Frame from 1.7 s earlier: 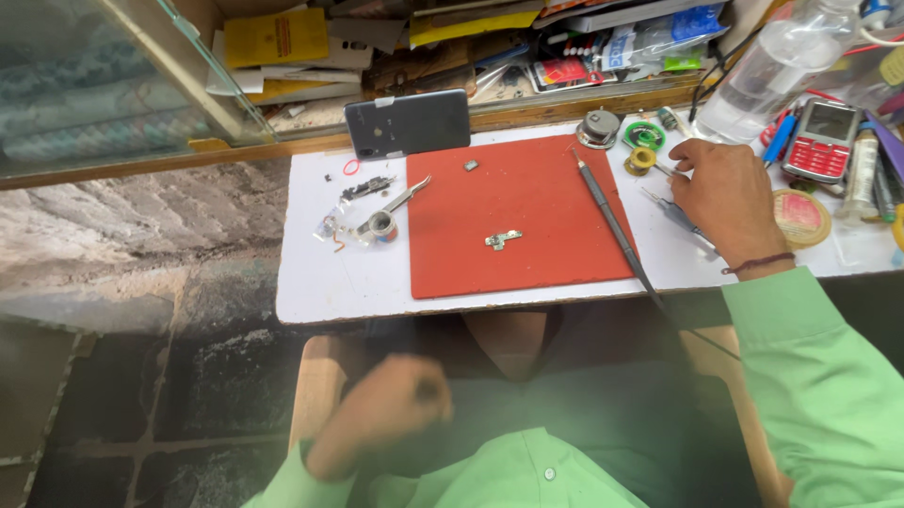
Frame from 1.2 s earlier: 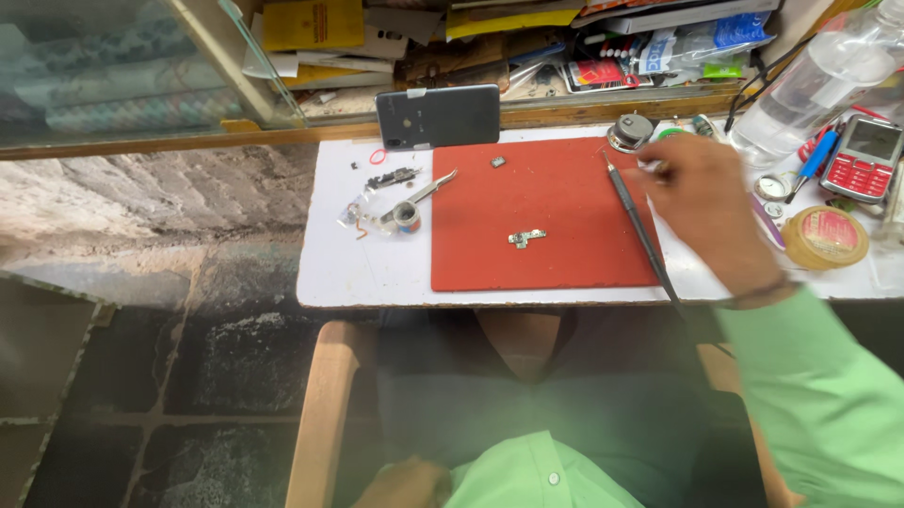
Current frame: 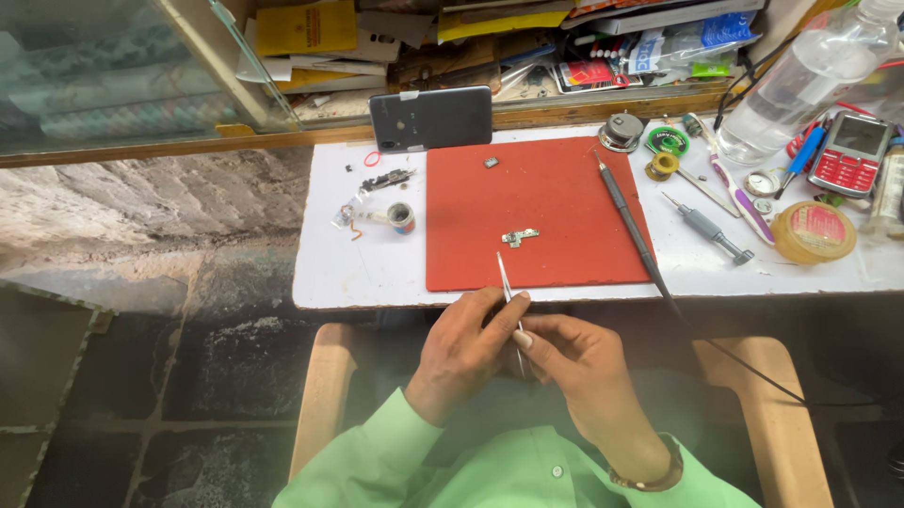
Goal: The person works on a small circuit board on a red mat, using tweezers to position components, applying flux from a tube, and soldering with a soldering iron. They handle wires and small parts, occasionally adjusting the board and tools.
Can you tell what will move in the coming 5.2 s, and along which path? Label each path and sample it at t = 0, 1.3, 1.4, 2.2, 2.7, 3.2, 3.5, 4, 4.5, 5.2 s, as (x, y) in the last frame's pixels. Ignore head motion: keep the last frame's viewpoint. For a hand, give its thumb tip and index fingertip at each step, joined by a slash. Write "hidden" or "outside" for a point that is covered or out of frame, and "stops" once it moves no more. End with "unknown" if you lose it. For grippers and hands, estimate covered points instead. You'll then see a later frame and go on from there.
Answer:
curved metal tweezers: (510, 308) (496, 214) (496, 215) (493, 213) (494, 211) (481, 212) (476, 211) stops
left hand: (514, 333)/(524, 293) (517, 213)/(514, 213) (517, 212)/(514, 212) (513, 211)/(509, 213) (512, 209)/(510, 213) (492, 204)/(494, 211) (486, 202)/(489, 208) stops
right hand: (524, 339)/(514, 329) (551, 351)/(544, 347) (549, 352)/(544, 348) (562, 351)/(556, 345) (575, 351)/(568, 343) (652, 328)/(649, 312) (780, 252)/(788, 244) (742, 204)/(753, 188) outside (811, 225)/(835, 204)

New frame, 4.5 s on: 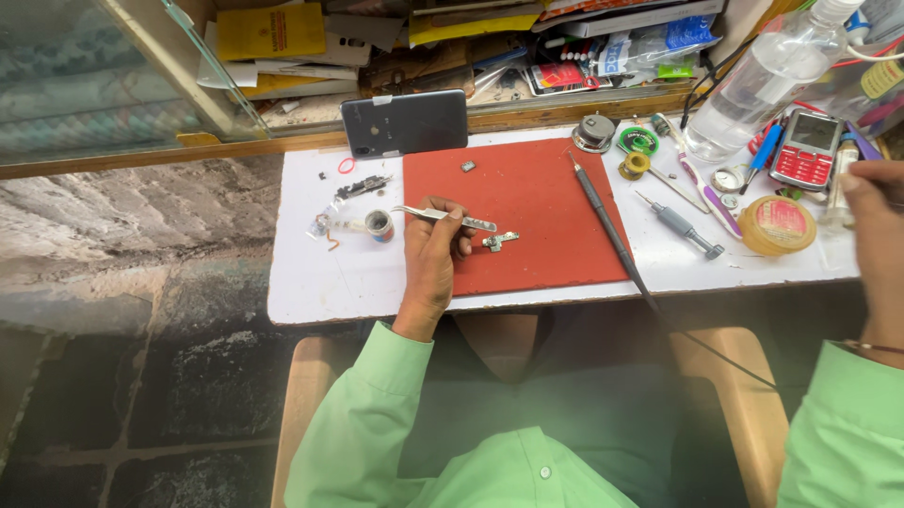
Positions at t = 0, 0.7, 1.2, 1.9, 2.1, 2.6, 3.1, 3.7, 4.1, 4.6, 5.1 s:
curved metal tweezers: (445, 217) (445, 216) (443, 213) (441, 215) (442, 215) (431, 224) (521, 360) (496, 354) (418, 243) (417, 235) (416, 236)
white flux syringe tube: (842, 176) (842, 176) (842, 176) (842, 176) (842, 176) outside (617, 324) (588, 331) (630, 187) (546, 131) (524, 138)
small blue tube cap: hidden hidden hidden hidden hidden (884, 103) (732, 157) (559, 217) (450, 255) (446, 249) (445, 250)
left hand: (455, 208)/(458, 215) (453, 209)/(455, 214) (451, 208)/(455, 212) (449, 209)/(453, 214) (451, 209)/(455, 214) (432, 212)/(444, 220) (554, 341)/(553, 313) (538, 335)/(532, 309) (439, 234)/(459, 262) (436, 230)/(452, 252) (434, 231)/(452, 254)
right hand: (846, 179)/(852, 174) (764, 221)/(785, 200) (700, 180)/(699, 169) outside (870, 201)/(891, 196) (890, 199)/outside (682, 327)/(653, 293) (630, 338)/(611, 318) (725, 226)/(723, 201) (612, 124)/(593, 126) (593, 126)/(575, 131)

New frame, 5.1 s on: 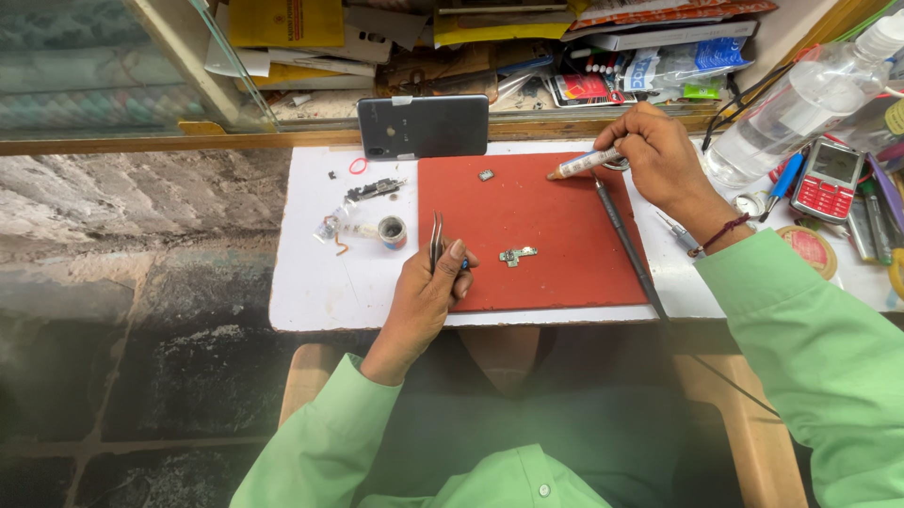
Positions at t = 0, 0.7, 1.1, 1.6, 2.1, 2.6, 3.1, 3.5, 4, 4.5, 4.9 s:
curved metal tweezers: (435, 247) (425, 254) (422, 255) (423, 257) (433, 263) (470, 290) (522, 326) (480, 272) (463, 266) (496, 275) (472, 248)
white flux syringe tube: (588, 162) (587, 165) (588, 164) (567, 166) (597, 244) (578, 287) (584, 299) (739, 201) (846, 205) (824, 211) (794, 218)
small blue tube cap: (465, 264) (464, 264) (466, 263) (464, 261) (484, 259) (511, 274) (625, 231) (707, 200) (801, 164) (780, 173) (754, 191)
left hand: (456, 244)/(471, 268) (456, 243)/(470, 268) (454, 243)/(469, 269) (454, 244)/(468, 268) (468, 241)/(481, 255) (496, 258)/(507, 277) (526, 286)/(517, 277) (482, 248)/(492, 243) (442, 225)/(453, 243) (478, 238)/(478, 242) (467, 221)/(443, 196)
right hand: (624, 143)/(604, 147) (624, 142)/(606, 148) (626, 141)/(605, 147) (590, 145)/(582, 155) (673, 265)/(649, 243) (639, 304)/(619, 289) (637, 294)/(602, 297) (780, 244)/(782, 220) (858, 244)/(874, 228) (874, 235)/(901, 225) (838, 251)/(851, 240)

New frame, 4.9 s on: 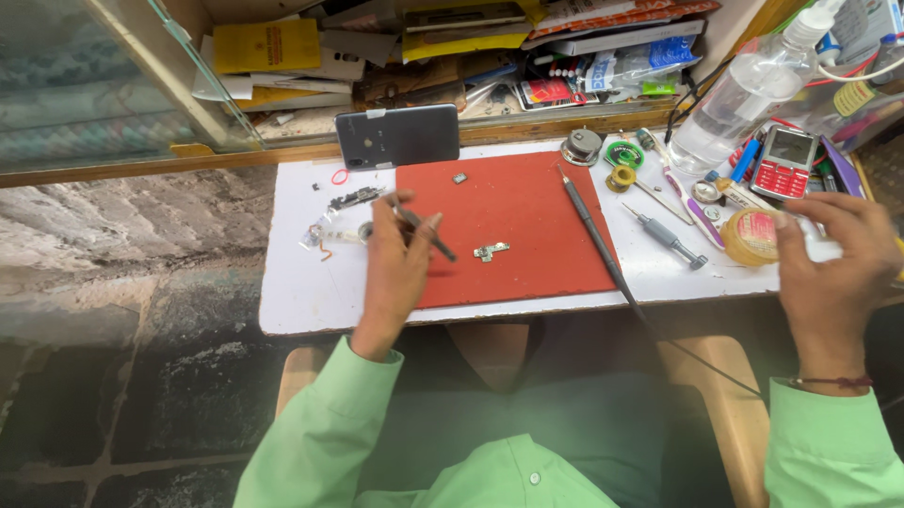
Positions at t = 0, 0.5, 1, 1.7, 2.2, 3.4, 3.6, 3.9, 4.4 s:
curved metal tweezers: (421, 229) (428, 222) (431, 217) (425, 208) (417, 208) (408, 233) stops
short thin wire: hidden hidden hidden (600, 139) (538, 175) (539, 204) (539, 209) (520, 181) hidden
left hand: (437, 218)/(415, 197) (439, 232)/(423, 232) (441, 221)/(425, 209) (446, 225)/(435, 211) (442, 226)/(433, 213) (533, 268)/(531, 270) (432, 240)/(432, 238) (304, 250)/(301, 250) (307, 252)/(303, 248)
right hand: (780, 224)/(791, 213) (743, 231)/(747, 222) (617, 180)/(623, 163) (585, 142)/(594, 139) (523, 179)/(527, 165) (598, 247)/(600, 236) (541, 216)/(545, 207) (524, 186)/(526, 185) (522, 186)/(524, 185)

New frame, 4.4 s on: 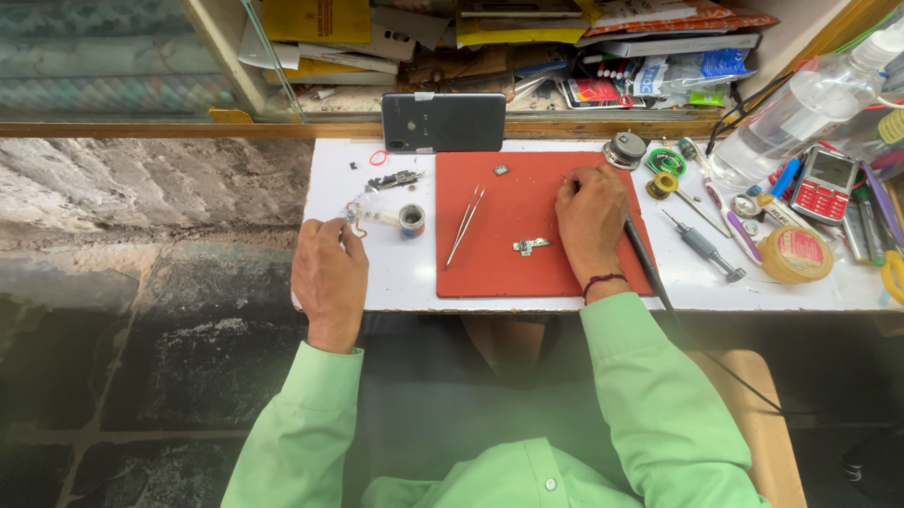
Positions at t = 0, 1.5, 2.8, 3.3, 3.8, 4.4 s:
small circuit board: (530, 246) (530, 246) (533, 243) (540, 231) stops
short thin wire: hidden hidden (568, 247) (574, 239) (569, 221) (568, 228)
left hand: (349, 230)/(344, 226) (345, 229)/(340, 226) (531, 247)/(525, 236) (541, 233)/(538, 224) (536, 230)/(540, 230) (539, 228)/(536, 235)
right hand: (569, 181)/(571, 181) (569, 178)/(572, 177) (579, 255)/(578, 247) (584, 246)/(585, 242) (577, 226)/(575, 222) (574, 235)/(573, 230)

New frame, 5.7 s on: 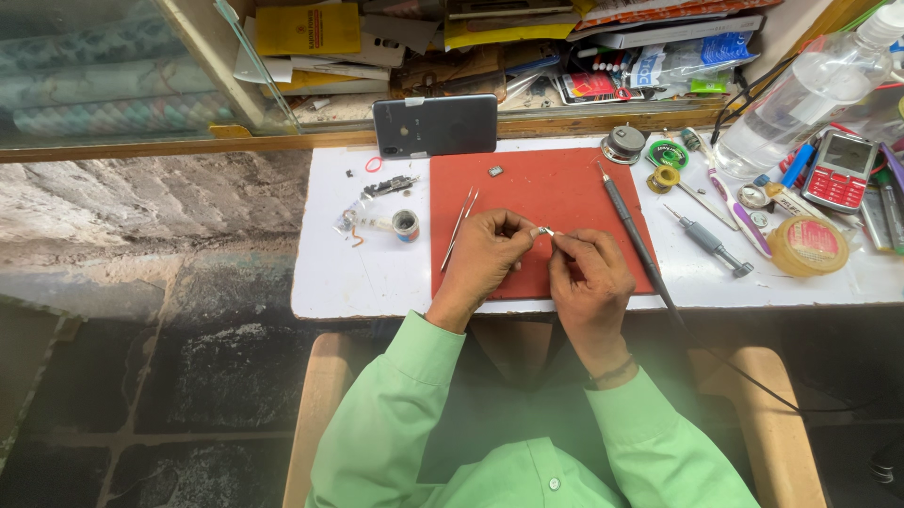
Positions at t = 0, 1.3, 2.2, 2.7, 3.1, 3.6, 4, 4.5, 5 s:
left hand: (534, 230)/(532, 236) (534, 230)/(532, 235) (535, 230)/(533, 235) (535, 229)/(533, 236) (541, 236)/(537, 243) (542, 232)/(541, 213) (549, 228)/(535, 212) (553, 230)/(537, 197) (543, 230)/(532, 197)
right hand: (557, 245)/(559, 235) (556, 246)/(560, 238) (554, 244)/(558, 236) (558, 245)/(562, 236) (569, 234)/(570, 231) (576, 230)/(577, 227) (574, 227)/(574, 226) (569, 231)/(569, 229) (560, 236)/(559, 232)

